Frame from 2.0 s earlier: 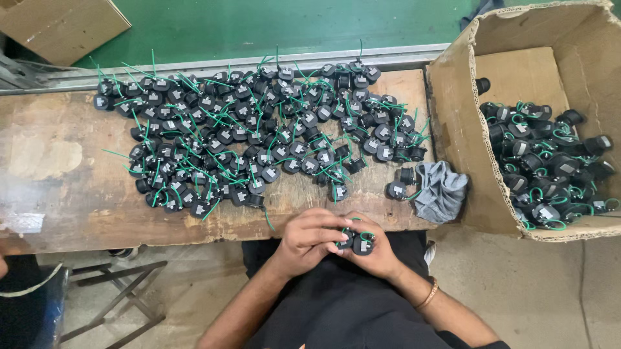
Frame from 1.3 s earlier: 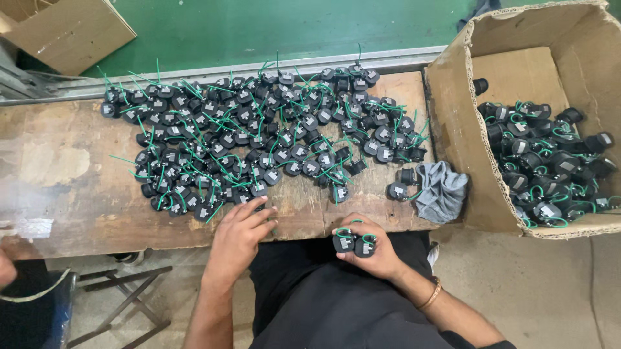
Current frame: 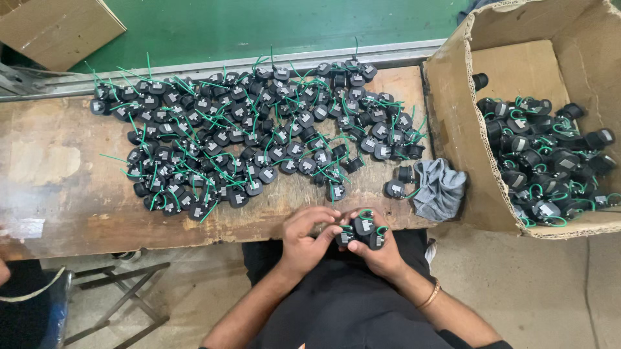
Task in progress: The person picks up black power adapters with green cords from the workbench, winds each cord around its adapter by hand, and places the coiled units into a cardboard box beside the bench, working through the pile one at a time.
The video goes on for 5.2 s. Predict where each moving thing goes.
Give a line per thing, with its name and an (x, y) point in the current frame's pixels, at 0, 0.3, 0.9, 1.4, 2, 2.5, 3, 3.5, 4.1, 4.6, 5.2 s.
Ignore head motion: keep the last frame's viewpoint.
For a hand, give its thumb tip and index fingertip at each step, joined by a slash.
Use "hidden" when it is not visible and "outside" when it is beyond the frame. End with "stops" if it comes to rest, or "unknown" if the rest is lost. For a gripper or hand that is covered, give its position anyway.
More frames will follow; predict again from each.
bunch of black adapters with green cords: (370, 232) (382, 217) (387, 213) (377, 221) (380, 232) (589, 181) hidden hidden hidden hidden hidden
black adapter with green cord: (344, 238) (361, 227) (365, 217) hidden hidden hidden hidden hidden hidden hidden hidden
black adapter with green cord: (336, 192) (337, 191) (319, 214) (350, 236) (348, 242) (557, 204) hidden hidden hidden hidden hidden
black adapter with green cord: (333, 173) (333, 173) (333, 173) (333, 173) (333, 173) (333, 173) (316, 195) (342, 235) (348, 235) (359, 227) hidden
black adapter with green cord: (318, 178) (318, 178) (318, 178) (318, 178) (318, 178) (318, 178) (318, 178) (318, 178) (318, 178) (321, 177) (346, 228)
left hand: (337, 226)/(331, 219) (342, 209)/(332, 192) (330, 214)/(329, 207) (349, 225)/(345, 216) (341, 225)/(328, 220) (331, 201)/(339, 192) (312, 199)/(313, 195) (333, 228)/(337, 220) (352, 230)/(339, 227) (332, 199)/(343, 188) (342, 221)/(346, 213)
right hand: (350, 244)/(353, 219) (374, 228)/(368, 201) (381, 220)/(375, 190) (362, 240)/(362, 205) (356, 248)/(363, 218) (511, 177)/(579, 174) (452, 187)/(466, 182) (338, 255)/(337, 233) (344, 243)/(344, 224) (347, 231)/(351, 214) (340, 239)/(340, 218)

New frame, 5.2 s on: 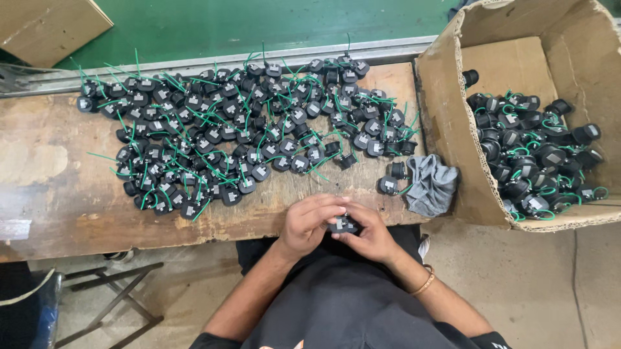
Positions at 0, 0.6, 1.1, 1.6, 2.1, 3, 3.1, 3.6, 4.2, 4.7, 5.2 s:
black adapter with green cord: (300, 164) (300, 164) (293, 182) (342, 219) (338, 224) hidden hidden hidden hidden hidden hidden
black adapter with green cord: (314, 154) (314, 154) (314, 154) (314, 154) (314, 154) (302, 198) (325, 214) (345, 210) (361, 208) (368, 196) hidden
black adapter with green cord: (332, 148) (332, 148) (332, 148) (332, 148) (332, 148) (332, 148) (332, 148) (332, 148) (332, 148) (329, 151) (351, 216)
left hand: (336, 218)/(340, 210) (341, 222)/(327, 210) (298, 182)/(295, 176) (333, 211)/(336, 204) (335, 215)/(324, 211) (309, 187)/(310, 181) (327, 201)/(327, 196) (336, 212)/(333, 206) (331, 169)/(324, 161) (318, 164)/(315, 160) (340, 198)/(344, 194)
right hand: (334, 236)/(334, 214) (331, 240)/(333, 220) (339, 223)/(333, 205) (333, 234)/(332, 210) (329, 236)/(333, 217) (348, 220)/(340, 191) (338, 231)/(335, 195) (336, 222)/(342, 197) (358, 221)/(357, 195) (371, 203)/(359, 184) (365, 210)/(352, 189)

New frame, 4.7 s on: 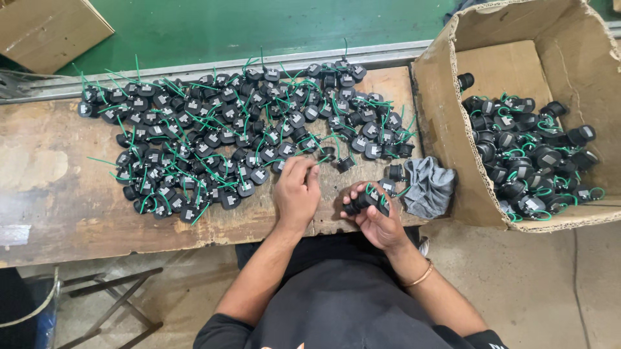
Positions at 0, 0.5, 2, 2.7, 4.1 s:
black adapter with green cord: (327, 154) (350, 219) (363, 196) hidden hidden
black adapter with green cord: (344, 165) (344, 165) (332, 185) (351, 203) (554, 200)
left hand: (316, 167)/(313, 163) (339, 201)/(342, 197) (338, 179)/(335, 169) (349, 216)/(344, 204) (322, 201)/(321, 196)
right hand: (369, 206)/(358, 187) (364, 213)/(351, 192) (379, 193)/(370, 170) (355, 208)/(365, 176) (517, 179)/(569, 166)

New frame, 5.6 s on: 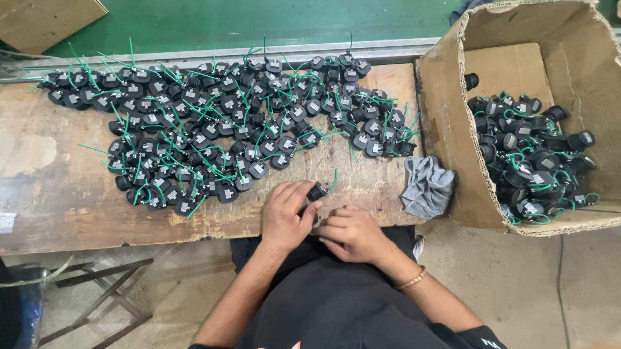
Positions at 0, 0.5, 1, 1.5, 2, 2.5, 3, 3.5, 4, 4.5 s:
black adapter with green cord: (318, 225) (319, 227) (320, 230) (337, 222) (341, 228) hidden hidden hidden hidden hidden
black adapter with green cord: (316, 191) (316, 190) (316, 190) (316, 190) (319, 193) (338, 203) (340, 219) (336, 222) (341, 230) (344, 229)
left hand: (318, 204)/(311, 182) (316, 218)/(312, 202) (311, 216)/(319, 212) (327, 225)/(331, 216) (326, 203)/(323, 186) (337, 205)/(340, 194) (328, 214)/(341, 200) (335, 215)/(326, 214) (379, 161)/(372, 137) (393, 170)/(384, 158)
right hand: (326, 239)/(322, 231) (316, 224)/(315, 211) (333, 235)/(326, 199) (328, 238)/(324, 215) (327, 232)/(332, 219) (331, 216)/(332, 189) (341, 233)/(328, 218) (330, 229)/(333, 215) (337, 237)/(330, 220) (338, 235)/(332, 217)

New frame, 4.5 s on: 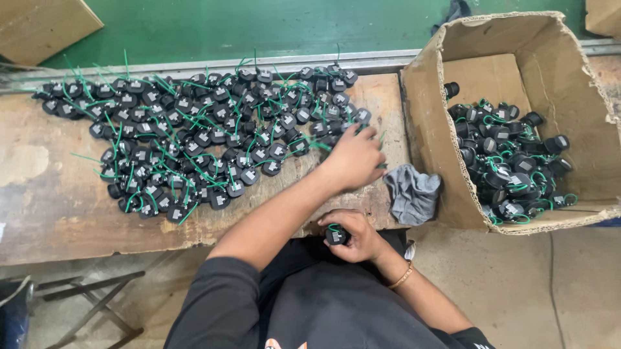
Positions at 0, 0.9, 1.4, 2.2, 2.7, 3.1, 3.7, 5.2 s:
black adapter with green cord: (336, 235) (336, 216) (341, 216) hidden hidden hidden hidden hidden
cluster of black adapters with green cords: (361, 143) (327, 172) stops
black adapter with green cord: hidden (309, 190) (295, 211) (318, 219) (316, 226) (339, 234) (338, 236) (367, 213)
black adapter with green cord: hidden hidden hidden hidden hidden (322, 202) (321, 227) (348, 210)
left hand: (383, 176)/(374, 165) (304, 181)/(308, 168) (295, 195)/(293, 191) (315, 218)/(309, 213) (318, 220)/(317, 213) (304, 224)/(318, 212) (314, 227)/(315, 220) (313, 222)/(322, 208)
right hand: (330, 241)/(324, 223) (326, 222)/(320, 215) (323, 236)/(325, 204) (312, 232)/(319, 206) (309, 235)/(315, 214) (320, 246)/(333, 225) (315, 242)/(319, 214) (358, 222)/(341, 205)

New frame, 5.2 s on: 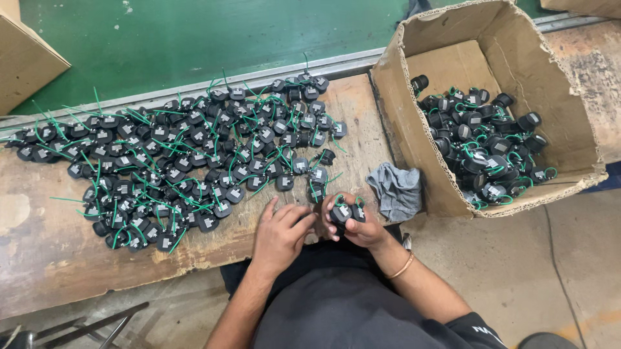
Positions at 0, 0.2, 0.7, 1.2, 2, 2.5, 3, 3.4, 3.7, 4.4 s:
black adapter with green cord: (358, 213) (358, 212) (353, 215) (351, 225) (352, 224) (364, 216) hidden hidden hidden hidden
black adapter with green cord: (340, 213) (341, 208) (337, 205) (336, 216) (338, 210) (351, 203) hidden hidden hidden hidden
black adapter with green cord: (304, 215) (288, 216) (328, 226) (325, 237) (325, 224) (341, 228) (345, 225) hidden hidden hidden
black adapter with green cord: (284, 182) (284, 182) (284, 182) (284, 182) (284, 182) (284, 184) (287, 204) (326, 237) (333, 238) (369, 230)
left hand: (307, 230)/(314, 215) (293, 217)/(295, 209) (333, 240)/(328, 242) (299, 206)/(307, 200) (328, 224)/(315, 221) (303, 195)/(292, 184) (293, 203)/(289, 192) (333, 228)/(329, 217) (321, 233)/(323, 224) (307, 217)/(300, 210)
right hand: (350, 224)/(332, 209) (352, 223)/(331, 202) (331, 228)/(325, 200) (330, 243)/(323, 215) (326, 237)/(327, 205) (356, 225)/(337, 202) (362, 222)/(346, 202) (339, 238)/(337, 205) (345, 237)/(341, 205) (386, 234)/(393, 195)

